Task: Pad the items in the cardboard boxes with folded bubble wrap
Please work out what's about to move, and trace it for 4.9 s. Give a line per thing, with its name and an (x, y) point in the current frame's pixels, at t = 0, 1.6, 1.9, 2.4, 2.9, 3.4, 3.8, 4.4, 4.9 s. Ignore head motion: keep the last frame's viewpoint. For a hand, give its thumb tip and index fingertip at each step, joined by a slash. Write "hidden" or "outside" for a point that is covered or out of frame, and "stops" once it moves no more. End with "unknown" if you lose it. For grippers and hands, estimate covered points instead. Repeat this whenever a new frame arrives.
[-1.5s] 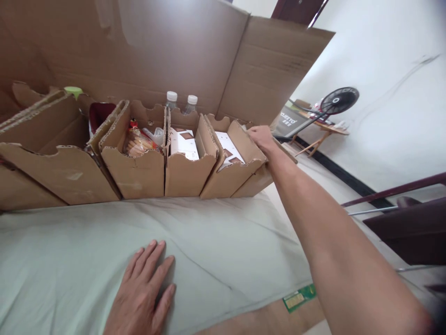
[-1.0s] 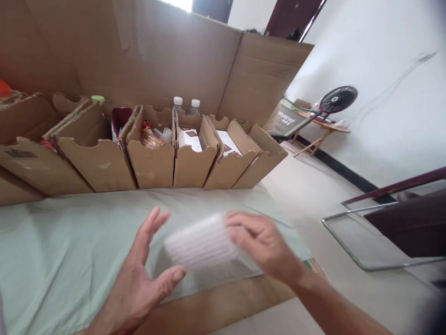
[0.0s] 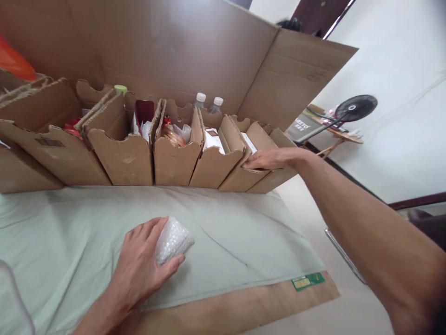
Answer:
bubble wrap piece: (172, 240) (130, 217) stops
bubble wrap piece: hidden hidden hidden hidden hidden (188, 237) (181, 231) stops
bubble wrap piece: (185, 132) (185, 132) (185, 132) (185, 132) (185, 132) (185, 132) (185, 132) (185, 132) (188, 117)
left hand: (173, 249)/(168, 221) (180, 246)/(185, 233) (184, 248)/(185, 231) (182, 246)/(185, 230) (179, 248)/(184, 231) (160, 250)/(172, 233) (170, 250)/(176, 228) (166, 237)/(168, 228) (165, 236)/(170, 225)
right hand: (240, 166)/(245, 165) (215, 125)/(216, 128) (213, 122)/(218, 125) (198, 119)/(209, 132) unknown

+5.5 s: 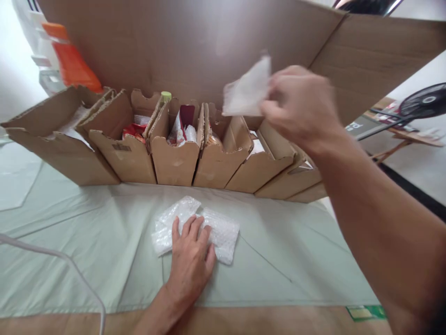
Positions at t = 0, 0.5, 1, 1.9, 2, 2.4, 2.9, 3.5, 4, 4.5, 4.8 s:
bubble wrap piece: (247, 90) (218, 229) (216, 223) hidden hidden hidden hidden hidden hidden hidden hidden
bubble wrap piece: (141, 120) (141, 120) (141, 120) (141, 120) (141, 120) (141, 120) (130, 103) (193, 216) (197, 211) stops
bubble wrap sheet: (75, 125) (75, 125) (75, 125) (75, 125) (75, 125) (75, 125) (75, 125) (75, 125) (92, 127) (174, 185) (244, 236)
left hand: (206, 241)/(212, 231) (215, 249)/(222, 243) (216, 248)/(221, 240) (210, 240)/(212, 224) (211, 240)/(213, 224) (218, 240)/(213, 221) (216, 237)/(211, 217) (208, 252)/(201, 224) (205, 252)/(201, 221) (200, 253)/(198, 223) (199, 256)/(193, 226)
right hand: (266, 108)/(260, 108) (242, 228)/(234, 224) (177, 135)/(184, 132) (245, 148)/(227, 156) unknown

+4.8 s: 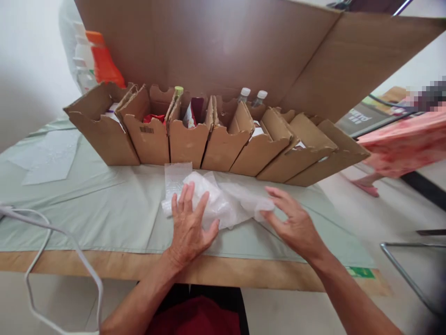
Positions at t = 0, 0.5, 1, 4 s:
bunch of bubble wrap: hidden (209, 195) (181, 186) (53, 151)
left hand: (210, 216)/(205, 192) (200, 196)/(188, 183) (168, 186)/(161, 176) (16, 136)/outside
right hand: (263, 207)/(259, 198) (219, 222)/(223, 193) (190, 210)/(191, 182) (95, 172)/(85, 162)

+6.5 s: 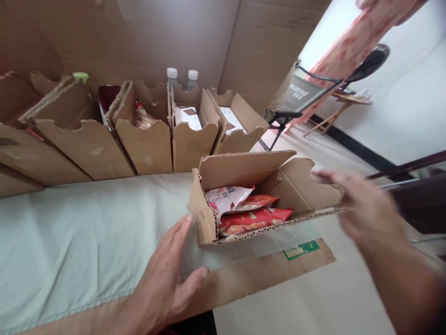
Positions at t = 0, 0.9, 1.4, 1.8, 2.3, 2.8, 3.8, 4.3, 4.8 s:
brown cardboard box: (261, 197) (231, 161) stops
bubble wrap sheet: hidden hidden hidden hidden hidden outside (124, 241) (137, 247) (128, 250)
left hand: (197, 262)/(191, 219) (158, 286)/(161, 253) (0, 294)/(11, 269) outside outside outside (46, 266)/(47, 243) (78, 267)/(85, 237) (94, 258)/(105, 216)

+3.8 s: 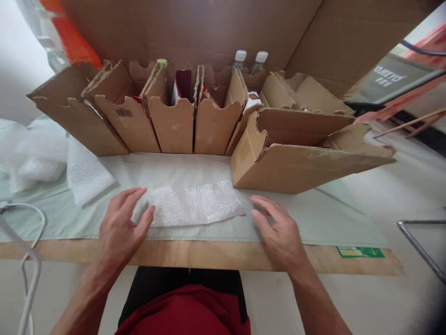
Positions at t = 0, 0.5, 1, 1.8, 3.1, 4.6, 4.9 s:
bubble wrap sheet: (195, 204) (202, 211) (199, 211) (188, 210) (190, 222) (188, 228) (192, 218)
left hand: (151, 206)/(147, 191) (162, 214)/(164, 195) (173, 211)/(179, 182) (151, 241)/(159, 227) (182, 218)/(183, 195) (145, 260)/(163, 239) (146, 232)/(153, 233)
right hand: (255, 209)/(250, 200) (241, 207)/(236, 201) (228, 192)/(225, 196) (240, 229)/(229, 224) (193, 215)/(197, 191) (242, 263)/(234, 264) (244, 256)/(238, 228)

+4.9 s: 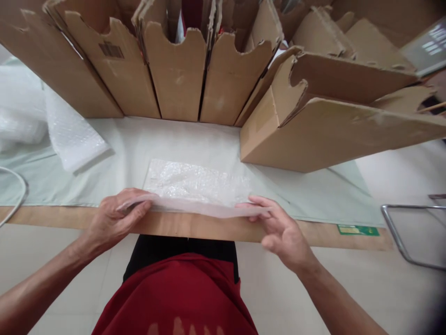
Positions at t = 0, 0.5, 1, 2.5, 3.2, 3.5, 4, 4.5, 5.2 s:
bubble wrap sheet: (199, 191) (201, 188) (205, 188) (203, 189) (204, 197) (211, 189) (209, 195) (205, 184) (207, 182)
left hand: (148, 203)/(155, 205) (157, 182)/(153, 188) (161, 177)/(154, 175) (193, 205)/(194, 180) (152, 180)/(149, 184) (178, 148)/(181, 137) (184, 239)/(210, 223) (190, 206)/(193, 204) (195, 204)/(198, 197)
right hand: (255, 230)/(247, 203) (246, 204)/(248, 189) (249, 199)/(253, 184) (246, 187)/(239, 180) (239, 202)/(235, 188) (234, 226)/(240, 195) (227, 223)/(221, 219) (223, 214)/(230, 177) (221, 201)/(224, 178)

